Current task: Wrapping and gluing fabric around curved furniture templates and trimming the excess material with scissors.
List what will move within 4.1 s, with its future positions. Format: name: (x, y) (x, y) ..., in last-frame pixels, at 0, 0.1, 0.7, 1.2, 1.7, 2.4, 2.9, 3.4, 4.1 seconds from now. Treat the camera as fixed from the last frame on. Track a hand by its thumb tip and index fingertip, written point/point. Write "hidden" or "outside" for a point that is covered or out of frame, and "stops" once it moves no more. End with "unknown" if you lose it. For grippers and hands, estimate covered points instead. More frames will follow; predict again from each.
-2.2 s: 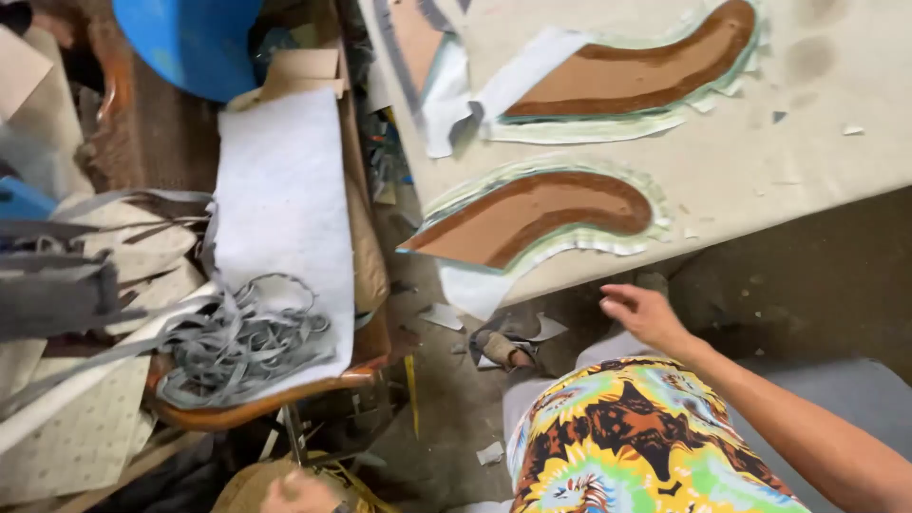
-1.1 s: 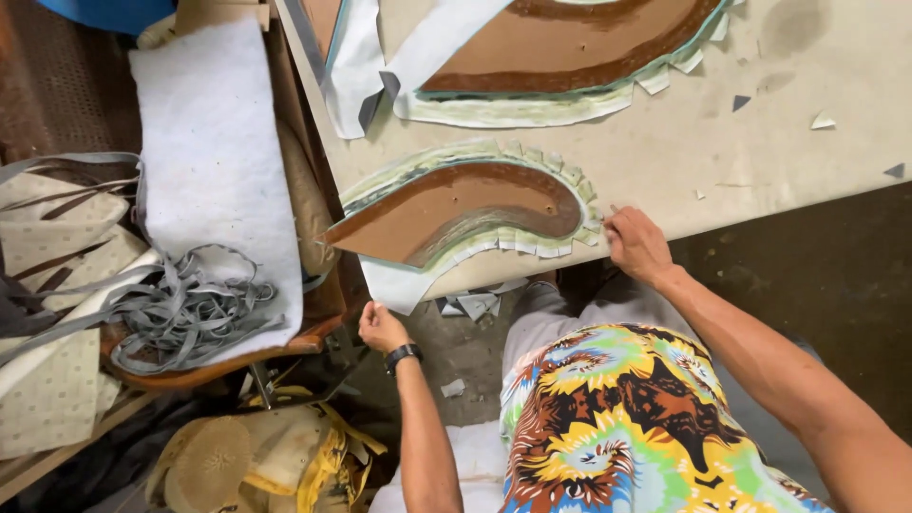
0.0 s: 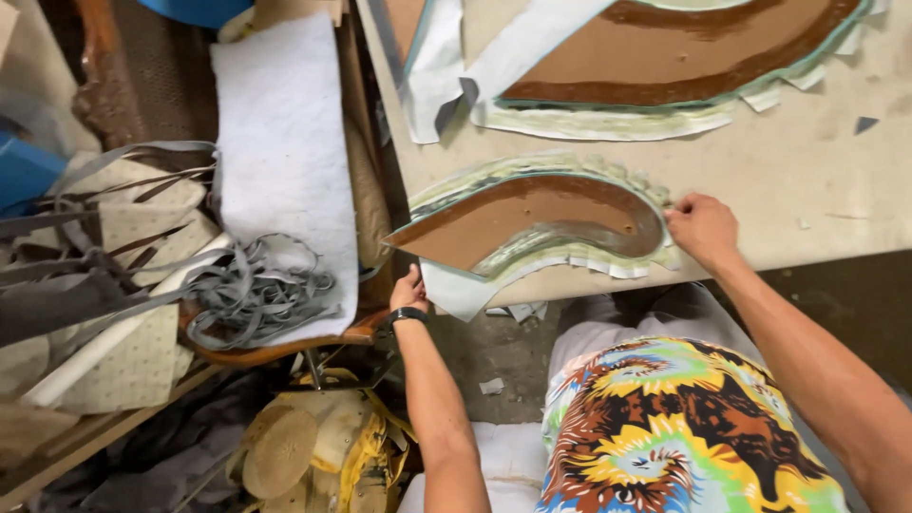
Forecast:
curved brown template on pale notched fabric: (527, 212) (524, 214) (590, 213) stops
curved template wrapped in dark gray fabric: (408, 17) (408, 17) (408, 17) (408, 17) (408, 17) (408, 17) outside outside outside
left hand: (416, 260)/(423, 267) (414, 260)/(419, 267) (461, 277)/(462, 283) (498, 313)/(504, 319) (527, 338)/(532, 340) (416, 169)/(406, 166) (390, 64)/(388, 61) unknown
right hand: (668, 212)/(672, 218) (673, 212)/(678, 220) (766, 206)/(768, 204) (836, 267)/(831, 274) (846, 199)/(838, 204) (798, 172)/(794, 176) (747, 140)/(745, 146) outside outside

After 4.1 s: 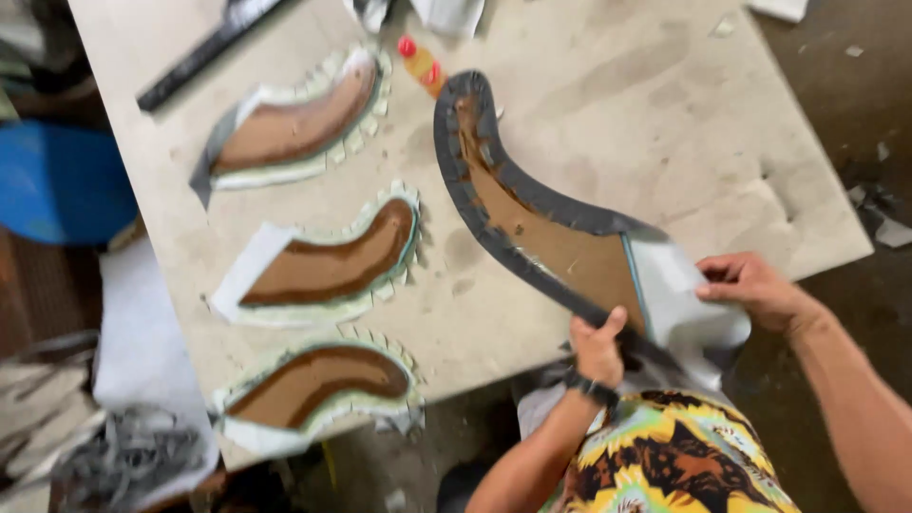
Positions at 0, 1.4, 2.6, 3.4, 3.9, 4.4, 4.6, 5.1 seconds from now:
curved template wrapped in dark gray fabric: (549, 242) (516, 245) (529, 239) (528, 234) (531, 239) (543, 248) (546, 257) (561, 279)
left hand: (629, 301)/(609, 299) (522, 265)/(495, 242) (476, 175)/(473, 177) (478, 173)/(482, 177) (494, 182)/(488, 172) (483, 178)/(487, 178) (483, 222)/(493, 225) (488, 252)/(500, 254)
right hand: (702, 285)/(681, 264) (488, 219)/(496, 181) (487, 182)/(502, 160) (496, 145)/(502, 159) (499, 149)/(503, 166) (510, 184)/(517, 184) (529, 194)/(532, 189) (550, 333)/(555, 252)

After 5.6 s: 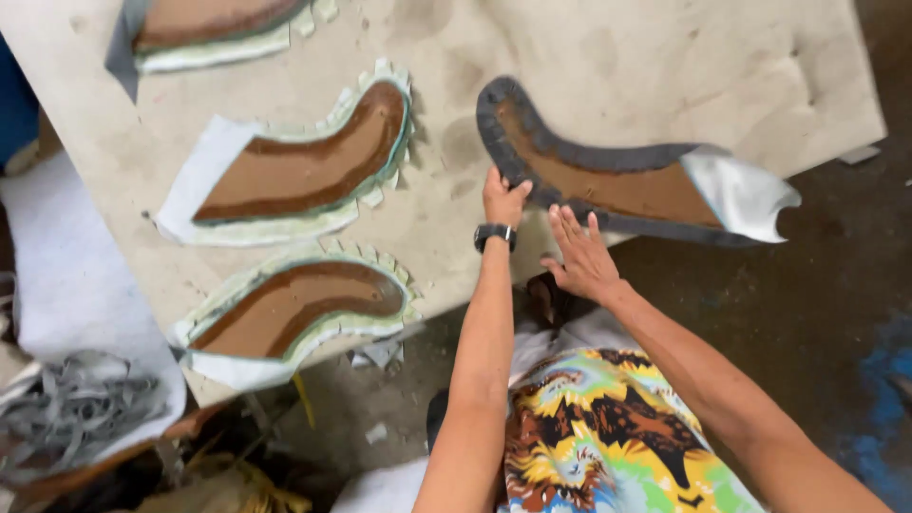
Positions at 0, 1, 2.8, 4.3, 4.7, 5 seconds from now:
curved template wrapped in dark gray fabric: (591, 185) (551, 209) hidden (58, 82) stops
left hand: (527, 180)/(507, 160) (511, 218)/(498, 201) (105, 102)/(102, 114) unknown
right hand: (544, 261)/(551, 212) (705, 215)/(708, 206) unknown

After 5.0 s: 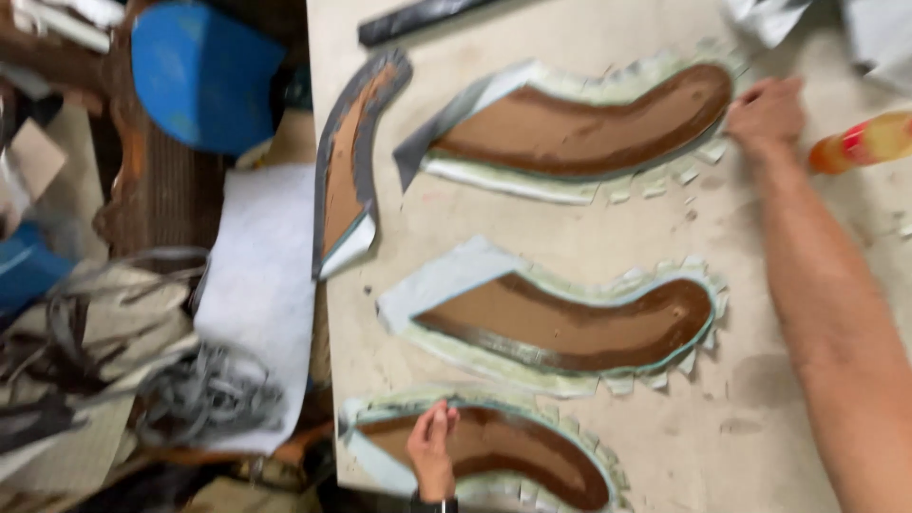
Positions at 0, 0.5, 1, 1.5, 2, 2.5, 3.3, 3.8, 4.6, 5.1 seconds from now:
curved brown template on gray-tipped notched fabric: (584, 135) (584, 135) (584, 135) (584, 135) (575, 131) (573, 137) outside outside outside outside
left hand: (439, 412)/(443, 404) (459, 352)/(463, 348) (452, 365)/(458, 358) (417, 213)/(415, 199) (423, 139)/(392, 125) (392, 125)/(389, 135) (634, 387)/(618, 392) (745, 434)/(723, 428) outside outside
right hand: (741, 98)/(741, 100) (755, 184)/(753, 181) (759, 149)/(755, 153) (769, 228)/(771, 251) (744, 101)/(753, 88) (757, 94)/(753, 113) outside outside outside outside

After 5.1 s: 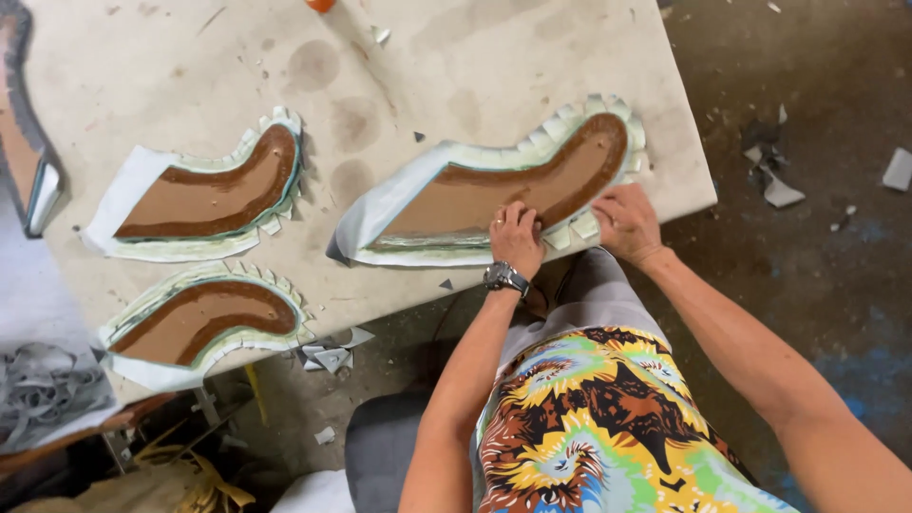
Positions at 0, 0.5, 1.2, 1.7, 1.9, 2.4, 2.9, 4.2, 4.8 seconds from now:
left hand: (538, 223)/(535, 214) (530, 191)/(514, 178) (532, 208)/(521, 181) (533, 209)/(523, 185) (533, 209)/(522, 187) (541, 223)/(528, 178) (554, 204)/(544, 179) stops
right hand: (592, 205)/(592, 205) (529, 162)/(523, 140) (538, 166)/(542, 166) (541, 178)/(538, 181) (540, 180)/(537, 183) (548, 199)/(540, 190) (549, 144)/(532, 133) (565, 170)/(569, 175) (588, 193)/(567, 182)

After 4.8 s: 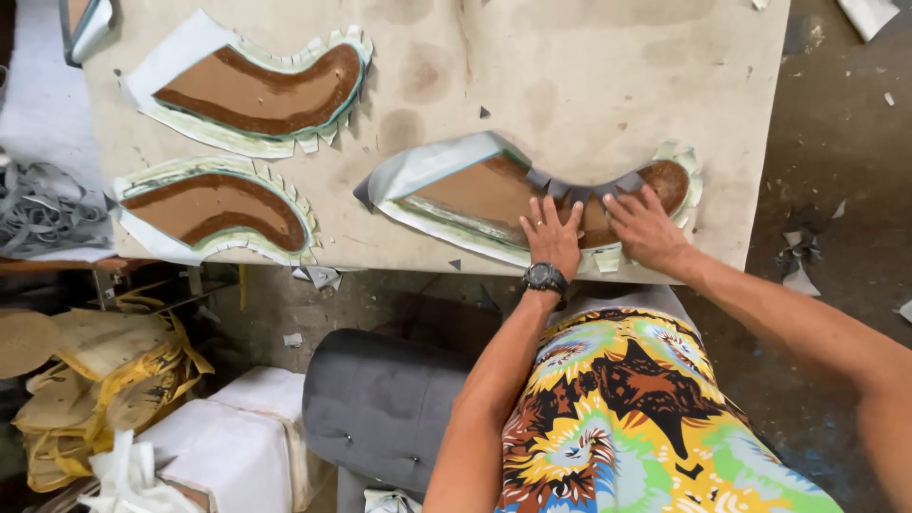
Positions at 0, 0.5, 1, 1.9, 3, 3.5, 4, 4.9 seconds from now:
left hand: (582, 231)/(578, 204) (534, 203)/(527, 201) (546, 195)/(539, 206) (525, 182)/(514, 184) (534, 177)/(513, 170) (531, 183)/(513, 176) (523, 185)/(506, 180) (505, 170)/(494, 181)
right hand: (620, 234)/(605, 217) (549, 221)/(563, 185) (560, 227)/(576, 185) (558, 234)/(555, 179) (559, 231)/(558, 176) (561, 231)/(556, 178) (562, 231)/(537, 195) (566, 238)/(540, 188)

